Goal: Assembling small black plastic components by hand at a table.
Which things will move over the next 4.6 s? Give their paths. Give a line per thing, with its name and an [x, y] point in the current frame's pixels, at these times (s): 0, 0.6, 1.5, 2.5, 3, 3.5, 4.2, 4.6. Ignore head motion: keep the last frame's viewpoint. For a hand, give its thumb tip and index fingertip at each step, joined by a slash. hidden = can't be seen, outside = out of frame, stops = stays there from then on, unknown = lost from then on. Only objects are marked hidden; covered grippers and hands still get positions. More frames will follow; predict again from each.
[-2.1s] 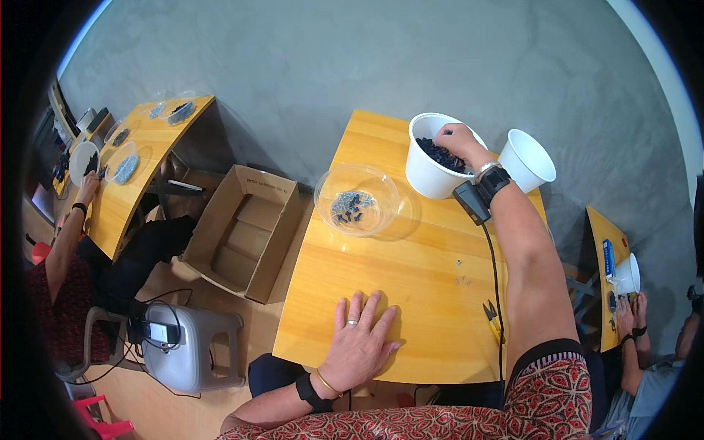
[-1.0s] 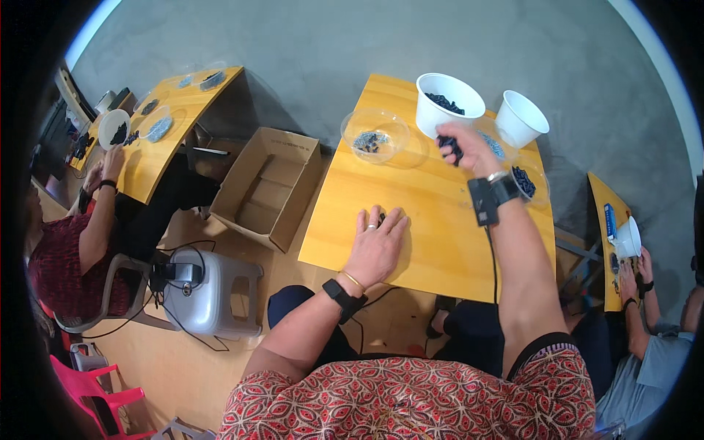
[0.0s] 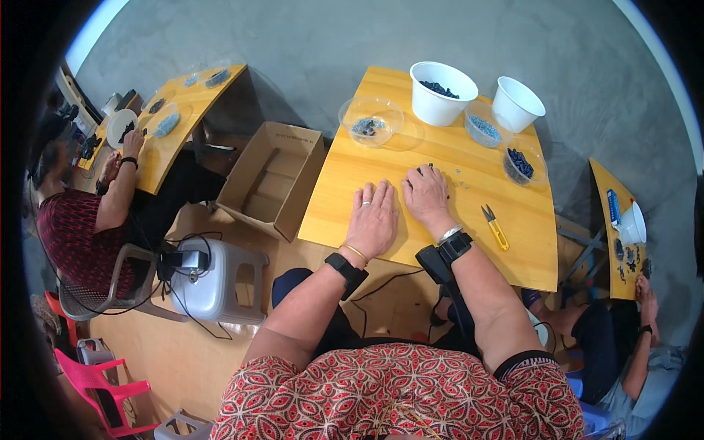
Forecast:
handful of small black plastic parts: [420, 172] [410, 180] [428, 165] [405, 157] [417, 162] stops
left hand: [392, 215]/[387, 189] [391, 215]/[386, 190] [393, 216]/[385, 188] [390, 217]/[384, 191] [391, 215]/[384, 187] [390, 215]/[383, 190] [392, 210]/[386, 180] [392, 207]/[377, 176]
right hand: [404, 186]/[409, 184] [403, 186]/[408, 183] [386, 170]/[377, 161] [401, 166]/[408, 148] [408, 207]/[422, 179] [399, 195]/[417, 168] [444, 256]/[455, 227] [444, 252]/[453, 225]

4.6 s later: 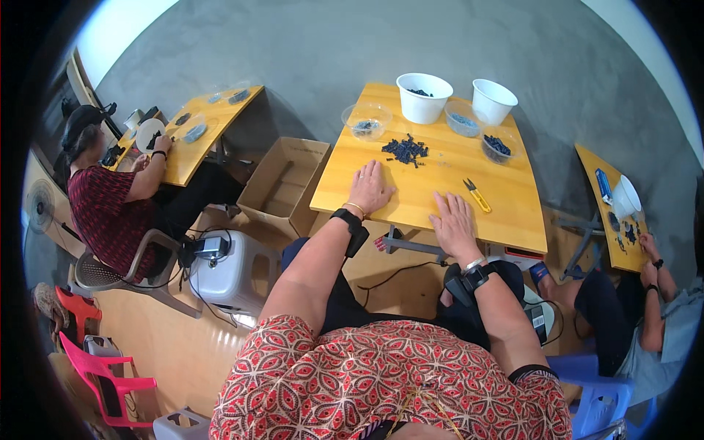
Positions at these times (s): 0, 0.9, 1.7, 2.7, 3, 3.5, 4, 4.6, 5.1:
small black plastic housing: hidden [379, 196] [388, 178] [410, 203] [417, 214] [421, 220] [420, 223] [423, 225] [425, 230]
tiny grey-blue insert: hidden hidden hidden [437, 209] [437, 216] [444, 217] [432, 219] [426, 223] hidden
left hand: [388, 189]/[374, 165] [372, 202]/[354, 182] [374, 195]/[355, 175] [406, 207]/[410, 204] [411, 219]/[418, 216] [413, 225]/[424, 220] [409, 225]/[425, 223] [411, 227]/[423, 226] [414, 231]/[424, 230]
right hand: [433, 220]/[438, 196] [437, 221]/[441, 204] [441, 172]/[440, 170] [439, 211]/[436, 206] [440, 219]/[438, 213] [448, 222]/[443, 213] [438, 223]/[435, 216] [429, 227]/[435, 222] [428, 234]/[431, 232]

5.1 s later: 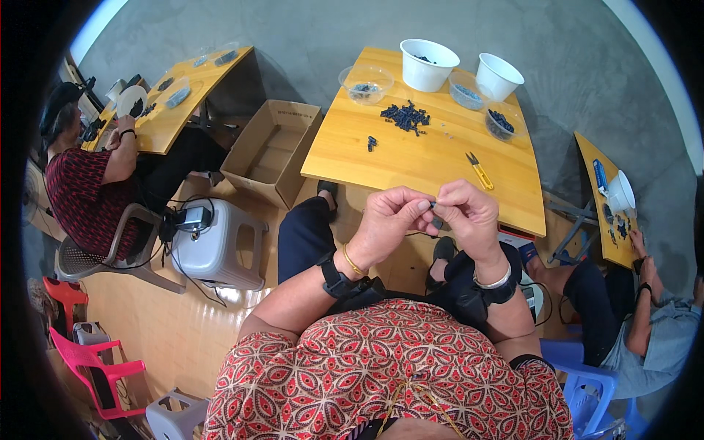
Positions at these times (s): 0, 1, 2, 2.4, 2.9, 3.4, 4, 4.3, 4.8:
small black plastic housing: [432, 205] [418, 198] [393, 177] [409, 189] [417, 200] [417, 207] [418, 201] [416, 192] [418, 187]
tiny grey-blue insert: hidden hidden [430, 137] [425, 190] [424, 200] hidden hidden hidden hidden
left hand: [422, 205]/[432, 205] [410, 200]/[417, 196] [386, 179]/[393, 178] [397, 191]/[409, 186] [404, 202]/[414, 197] [411, 208]/[418, 208] [409, 203]/[415, 200] [408, 194]/[417, 191] [413, 192]/[414, 190]
right hand: [436, 209]/[440, 207] [432, 202]/[432, 184] [430, 144]/[431, 145] [430, 197]/[429, 190] [426, 206]/[428, 202] [423, 208]/[421, 212] [423, 211]/[427, 208] [422, 203]/[425, 201] [422, 192]/[422, 189]

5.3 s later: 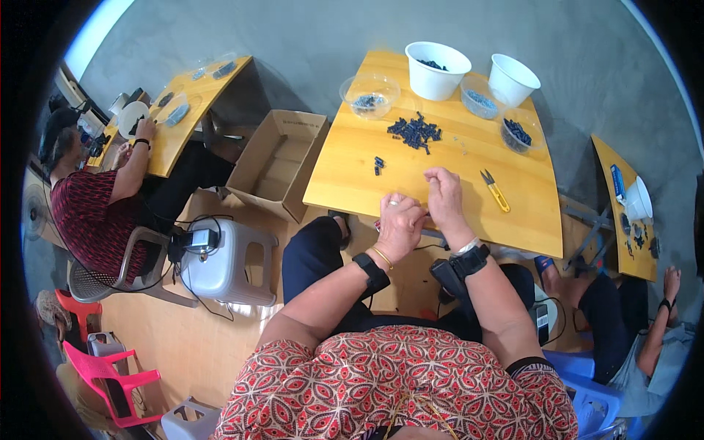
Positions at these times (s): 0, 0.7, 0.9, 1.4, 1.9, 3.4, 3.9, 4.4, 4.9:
left hand: [420, 219]/[422, 217] [417, 218]/[417, 221] [416, 218]/[415, 221] [425, 197]/[429, 206] [422, 206]/[427, 210] [361, 192]/[363, 188] [363, 190]/[351, 177] [392, 196]/[370, 168] [402, 192]/[372, 162]
right hand: [432, 182]/[426, 178] [424, 186]/[421, 185] [423, 186]/[419, 184] [431, 210]/[433, 197] [449, 209]/[448, 199] [388, 162]/[378, 160] [377, 168]/[370, 161] [418, 200]/[421, 199] [431, 195]/[431, 194]

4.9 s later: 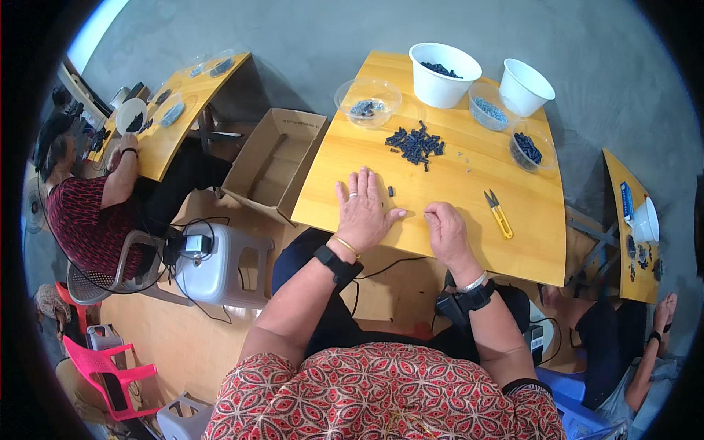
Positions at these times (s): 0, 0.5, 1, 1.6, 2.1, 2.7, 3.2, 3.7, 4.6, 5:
yellow thread snips: [498, 214] [498, 214] [498, 214] [493, 208] [501, 200] [510, 191] stops
small black plastic housing: hidden [424, 217] [418, 191] [423, 195] stops
left hand: [398, 212]/[368, 176] [397, 224]/[369, 189] [402, 215]/[382, 183] stops
right hand: [429, 217]/[429, 216] [430, 217]/[429, 213] [420, 189]/[419, 190] [490, 214]/[493, 201] [475, 175]/[474, 167] [475, 187]/[472, 182] [454, 189]/[452, 185] [411, 178]/[405, 171] [411, 184]/[407, 183] [454, 182]/[453, 180]

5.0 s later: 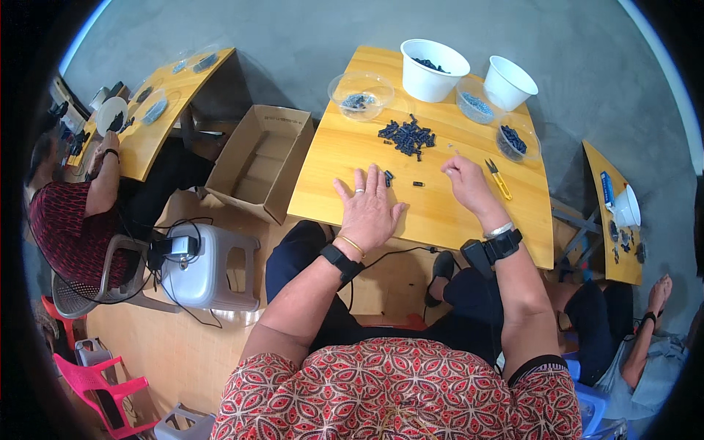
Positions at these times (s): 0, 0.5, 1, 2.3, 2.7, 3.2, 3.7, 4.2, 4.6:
small black plastic housing: [418, 184] [419, 183] [425, 189] [426, 250] [423, 257] [424, 256] [420, 253] [391, 221] [384, 221]
left hand: [398, 206]/[376, 173] [397, 206]/[373, 173] [381, 204]/[370, 178] [414, 248]/[423, 241] [414, 248]/[420, 247] [412, 253]/[418, 255] [410, 252]/[413, 253] [383, 224]/[388, 221] [376, 224]/[381, 222]
right hand: [447, 171]/[445, 169] [427, 186]/[426, 180] [428, 195]/[428, 190] [438, 242]/[439, 239] [442, 249]/[432, 251] [433, 261]/[422, 246] [408, 288]/[423, 236] [427, 171]/[432, 172] [426, 166]/[430, 164]

